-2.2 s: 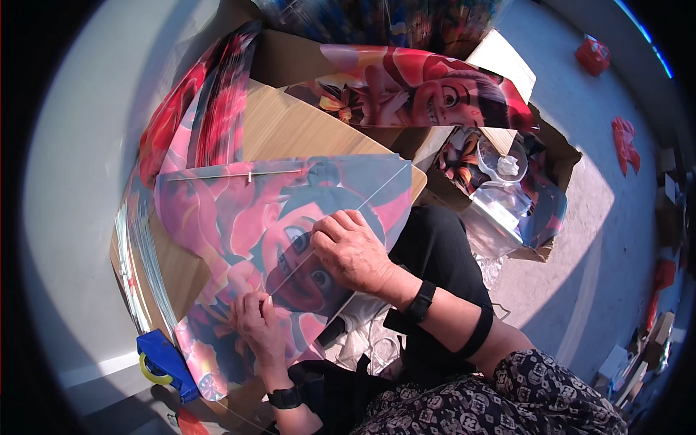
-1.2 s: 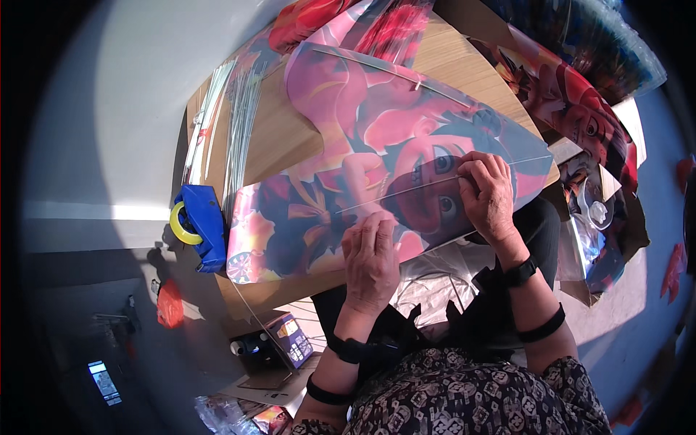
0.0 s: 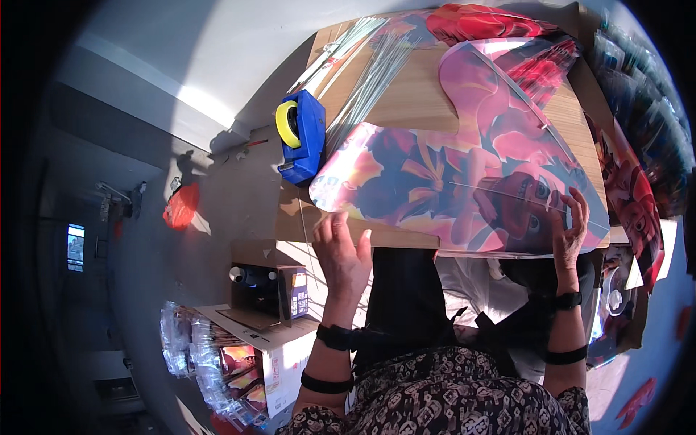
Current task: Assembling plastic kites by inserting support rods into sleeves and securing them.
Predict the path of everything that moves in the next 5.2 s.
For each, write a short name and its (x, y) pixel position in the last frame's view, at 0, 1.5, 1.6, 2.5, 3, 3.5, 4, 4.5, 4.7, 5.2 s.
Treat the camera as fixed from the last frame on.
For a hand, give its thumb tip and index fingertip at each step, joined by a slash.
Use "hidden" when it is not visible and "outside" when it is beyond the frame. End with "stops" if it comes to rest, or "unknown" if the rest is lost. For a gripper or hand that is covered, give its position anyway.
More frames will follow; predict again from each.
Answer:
pink cartoon-printed plastic kite: (484, 179) (476, 181) (478, 181) (481, 173) (488, 178) (483, 183) (484, 173) (491, 170) (505, 150) (530, 94)
left hand: (367, 236)/(348, 215) (314, 231)/(308, 232) (323, 226)/(318, 224) (438, 204)/(440, 202) (345, 139)/(344, 135) (378, 124)/(374, 112) (468, 180)/(465, 147) (467, 179)/(464, 144) (478, 186)/(477, 145) (517, 220)/(533, 180)
right hand: (555, 211)/(562, 198) (540, 232)/(551, 216) (542, 231)/(551, 216) (505, 200)/(513, 193) (533, 188)/(548, 167) (562, 178)/(569, 173) (559, 178)/(570, 171) (557, 177)/(565, 170) (577, 153)/(581, 155) (601, 83)/(604, 82)

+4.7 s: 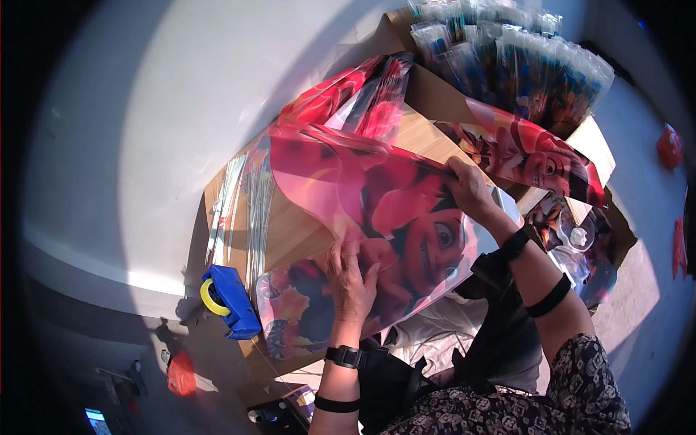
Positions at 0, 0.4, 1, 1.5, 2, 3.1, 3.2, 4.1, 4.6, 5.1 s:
pink cartoon-printed plastic kite: (381, 223) (362, 173) (324, 128) (330, 153) (324, 149) stops
pink cartoon-printed plastic kite: hidden (394, 257) (394, 257) (394, 257) (399, 251) (385, 239) (383, 240) (376, 243) stops
left hand: (375, 269)/(352, 240) (411, 284)/(402, 246) (336, 163)/(320, 149) (328, 151)/(308, 138) (339, 184)/(340, 178) (353, 257)/(325, 233) (335, 260)/(309, 239) (303, 262)/(286, 245) (304, 253)/(296, 249) (292, 261)/(289, 257)
right hand: (441, 178)/(447, 175) (421, 99)/(424, 94) (351, 47)/(356, 45) (348, 120)/(348, 105) (431, 202)/(435, 188) (441, 256)/(443, 220) (444, 246)/(448, 211) (433, 267)/(432, 232) unknown

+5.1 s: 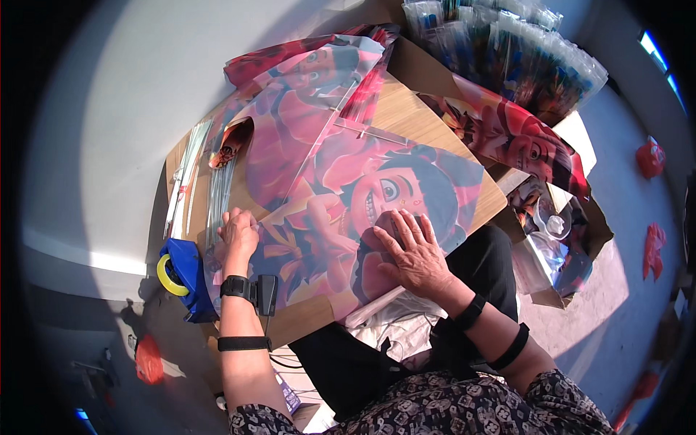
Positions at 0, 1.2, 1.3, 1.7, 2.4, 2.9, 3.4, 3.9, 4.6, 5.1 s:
thin white support rod: hidden hidden hidden (205, 216) (290, 201) (369, 216) (372, 214) (384, 211) (384, 212) (396, 205)
left hand: (257, 232)/(254, 228) (224, 222)/(223, 221) (224, 222)/(223, 220) (218, 225)/(214, 223) (271, 214)/(270, 211) (349, 229)/(355, 218) (354, 225)/(360, 214) (367, 218)/(372, 212) (368, 218)/(372, 212) (395, 204)/(394, 200)
right hand: (382, 265)/(379, 228) (432, 212)/(441, 176) (433, 213)/(443, 177) (430, 212)/(441, 176) (429, 215)/(446, 174) (440, 210)/(447, 174) (437, 208)/(444, 181) (428, 209)/(440, 181) stops

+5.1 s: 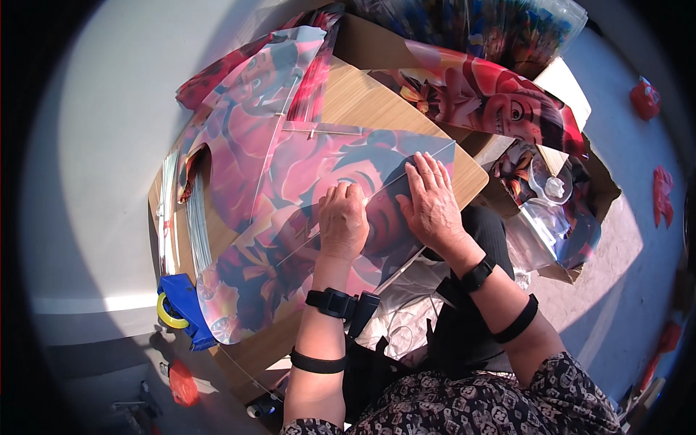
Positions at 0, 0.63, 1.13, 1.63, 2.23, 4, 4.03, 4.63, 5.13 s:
thin white support rod: (367, 200) (366, 201) (366, 200) (367, 202) (345, 211) stops
long thin pale rod: (250, 375) (250, 375) (250, 375) (250, 375) (250, 375) (257, 382) (257, 384) (270, 386) (261, 379)
left hand: (362, 201)/(359, 198) (356, 205)/(354, 202) (356, 205)/(354, 200) (362, 202)/(357, 199) (279, 303)/(268, 297) (192, 335)/(194, 332) (192, 332)/(195, 329) (198, 319)/(198, 318) (183, 305)/(183, 308)

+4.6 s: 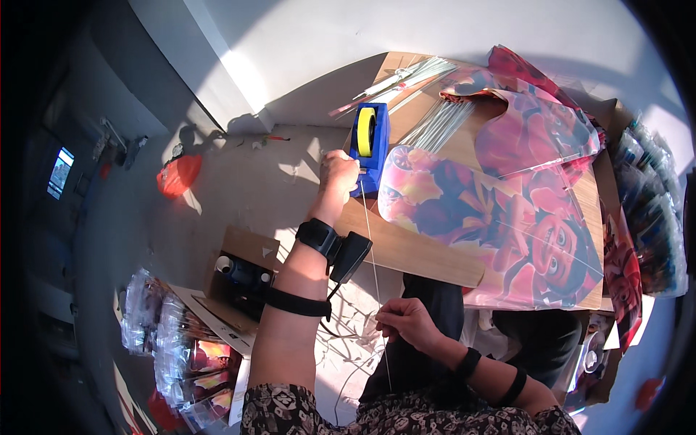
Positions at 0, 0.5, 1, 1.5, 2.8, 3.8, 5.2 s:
long thin pale rod: (376, 281) (378, 268) (374, 264) (377, 266) (373, 241) stops
strip of clear tape: hidden hidden (365, 153) (364, 274) (361, 254) (354, 267) (553, 250)
left hand: (356, 160)/(356, 161) (361, 138)/(357, 139) (358, 141)/(355, 148) (365, 363)/(362, 370) (358, 371)/(358, 376) (329, 373)/(329, 371) (478, 220)/(480, 217)
right hand: (377, 312)/(376, 320) (378, 301)/(378, 310) (371, 294)/(370, 301) (369, 284)/(369, 292) (373, 164)/(373, 165) (380, 177)/(384, 175) (604, 276)/(603, 277)

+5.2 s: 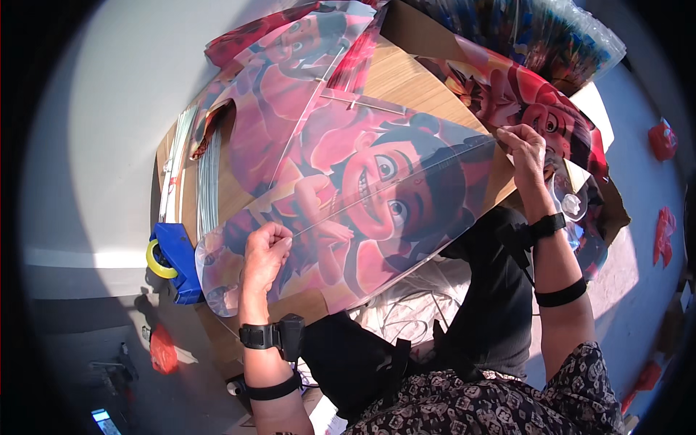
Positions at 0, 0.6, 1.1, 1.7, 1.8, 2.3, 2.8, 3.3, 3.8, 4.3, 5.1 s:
strip of clear tape: (394, 183) (395, 183) (391, 184) (393, 184) (390, 185) (392, 185) (392, 185) (393, 185) (394, 183) (384, 186) (410, 183)
left hand: (291, 241)/(291, 237) (291, 232)/(289, 234) (284, 240)/(282, 241) (285, 239)/(283, 241) (282, 241)/(280, 242) (291, 237)/(288, 238) (292, 234)/(290, 235) (291, 237)/(282, 238) (367, 229)/(329, 200) (487, 178)/(472, 135) (483, 146)/(488, 137)
right hand: (499, 132)/(500, 133) (498, 130)/(499, 133) (490, 133)/(492, 137) (491, 138)/(496, 141) (488, 138)/(493, 142) (493, 136)/(499, 139) (496, 136)/(500, 138) (492, 137)/(498, 140) (489, 137)/(494, 139) (485, 136)/(488, 140) (512, 123)/(506, 141)

